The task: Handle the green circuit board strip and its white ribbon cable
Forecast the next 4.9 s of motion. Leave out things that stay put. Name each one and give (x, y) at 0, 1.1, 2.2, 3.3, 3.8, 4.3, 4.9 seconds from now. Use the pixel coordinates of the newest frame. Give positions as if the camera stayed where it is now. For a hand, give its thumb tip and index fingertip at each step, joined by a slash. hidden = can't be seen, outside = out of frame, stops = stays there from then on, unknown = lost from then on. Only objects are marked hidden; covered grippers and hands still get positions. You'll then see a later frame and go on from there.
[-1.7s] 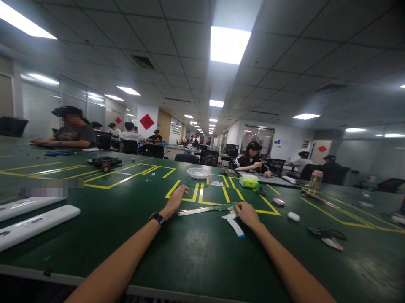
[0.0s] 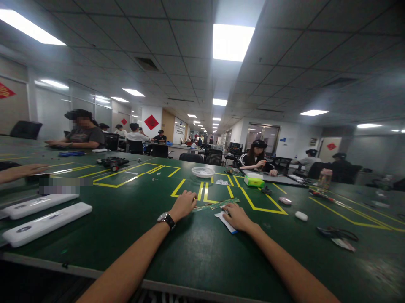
green circuit board strip: (214, 205) (227, 203) (227, 202) (202, 208) (205, 206) (205, 220) (195, 216)
white ribbon cable with blue tip: (227, 222) (242, 216) (237, 217) (223, 221) (217, 224) (228, 240) (232, 238)
left hand: (197, 199)/(197, 201) (199, 203)/(200, 200) (201, 203)/(200, 203) (199, 207)/(197, 207) (203, 211)/(201, 208) (209, 195)/(206, 195) (208, 191)/(205, 200)
right hand: (223, 214)/(221, 209) (241, 208)/(238, 207) (234, 208)/(235, 209) (221, 216)/(219, 214) (215, 220)/(214, 213) (219, 219)/(214, 211) (215, 218)/(218, 212)

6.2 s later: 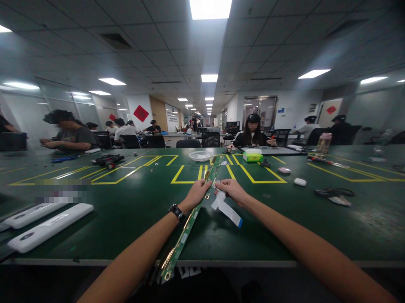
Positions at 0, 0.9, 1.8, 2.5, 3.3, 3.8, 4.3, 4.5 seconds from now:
green circuit board strip: (199, 203) (202, 206) (210, 200) (212, 192) (228, 182) (220, 183) (216, 183) (220, 182)
white ribbon cable with blue tip: (227, 210) (233, 207) (238, 204) (244, 202) (251, 193) (237, 188) (234, 193) (236, 189)
left hand: (213, 181)/(212, 188) (215, 187)/(217, 190) (206, 180)/(207, 185) (199, 177)/(200, 179) (202, 179)/(203, 177) (202, 181)/(204, 180) (201, 182)/(204, 182) (202, 183)/(204, 183)
right hand: (215, 184)/(220, 190) (216, 187)/(218, 195) (219, 186)/(224, 190) (233, 187)/(232, 187) (247, 184)/(248, 187) (237, 185)/(236, 187) (232, 187)/(232, 185) (235, 185)/(236, 185)

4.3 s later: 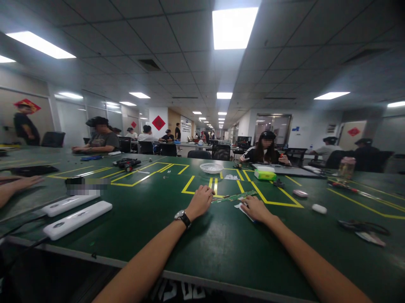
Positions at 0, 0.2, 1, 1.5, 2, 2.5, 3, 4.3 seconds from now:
green circuit board strip: (227, 198) (230, 197) (229, 197) (223, 197) (223, 197) (215, 204) (215, 202) (214, 211)
white ribbon cable with blue tip: (244, 211) (247, 207) (249, 209) (246, 210) (248, 211) (245, 215) (247, 222) (239, 219)
left hand: (213, 195)/(215, 195) (213, 195)/(215, 196) (212, 196)/(215, 197) (212, 197)/(215, 197) (213, 204)/(213, 201) (216, 205)/(213, 199) (213, 204)/(216, 196) (225, 194)/(223, 198)
right hand: (242, 204)/(242, 202) (246, 202)/(247, 202) (247, 203)/(246, 201) (243, 205)/(241, 202) (245, 204)/(243, 203) (239, 205)/(240, 202) (234, 206)/(236, 204) (232, 194)/(234, 201)

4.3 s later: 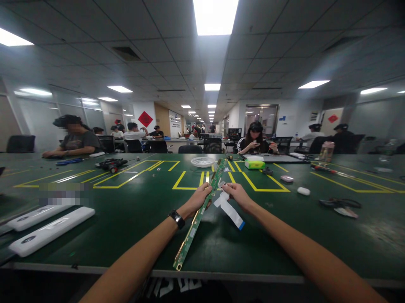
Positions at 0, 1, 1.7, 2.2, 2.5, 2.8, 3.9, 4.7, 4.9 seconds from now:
green circuit board strip: (204, 205) (205, 206) (205, 210) (206, 211) (207, 210) (208, 208) (216, 193) (227, 190) (227, 190)
white ribbon cable with blue tip: (229, 210) (235, 210) (238, 208) (239, 210) (237, 210) (237, 212) hidden (245, 203) (243, 203)
left hand: (214, 186)/(213, 191) (216, 192)/(218, 188) (218, 195)/(215, 180) (219, 197)/(216, 182) (219, 197)/(215, 182) (218, 198)/(216, 183) (202, 183)/(202, 174) (207, 193)/(211, 185) (208, 195)/(212, 186)

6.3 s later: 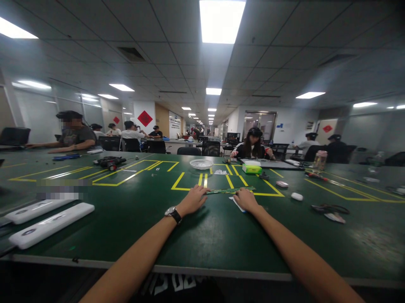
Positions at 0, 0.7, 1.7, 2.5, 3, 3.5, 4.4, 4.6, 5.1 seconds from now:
green circuit board strip: (223, 191) (216, 195) (214, 194) (210, 198) (210, 194) (205, 193) (206, 201) (202, 204) (198, 206)
white ribbon cable with blue tip: (238, 205) (235, 207) (236, 208) (235, 203) (232, 203) (228, 206) (233, 205) (232, 207) (231, 209)
left hand: (207, 197)/(211, 192) (206, 195)/(209, 193) (212, 208)/(213, 204) (196, 204)/(202, 196) (196, 208)/(206, 200) (195, 198)/(200, 199) (208, 197)/(213, 189) (206, 193)/(210, 187) (203, 191)/(205, 187)
right hand: (234, 195)/(236, 195) (230, 197)/(229, 196) (229, 198)/(226, 194) (231, 196)/(229, 191) (228, 194)/(225, 191) (229, 201)/(225, 197) (230, 197)/(230, 191) (229, 198)/(229, 193) (225, 193)/(225, 191)

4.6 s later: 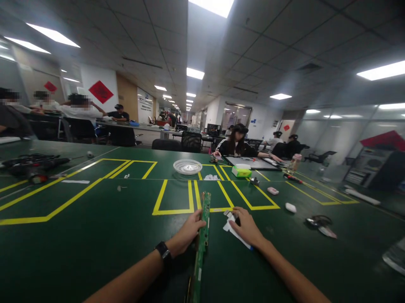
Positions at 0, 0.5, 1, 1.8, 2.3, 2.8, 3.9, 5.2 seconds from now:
green circuit board strip: (202, 240) (196, 242) (192, 251) (192, 259) (191, 278) (192, 278) hidden (212, 216)
white ribbon cable with blue tip: (236, 233) (237, 239) (230, 244) (227, 261) (227, 270) (228, 282) (236, 274) (230, 233)
left hand: (207, 224)/(209, 210) (202, 219)/(202, 210) (205, 217)/(201, 214) (205, 224)/(201, 219) stops
right hand: (232, 222)/(230, 213) (228, 218)/(227, 214) (223, 217)/(223, 221) (215, 231)/(214, 236) (214, 236)/(214, 242) (211, 243)/(212, 250) (215, 242)/(215, 246) (226, 223)/(223, 214)

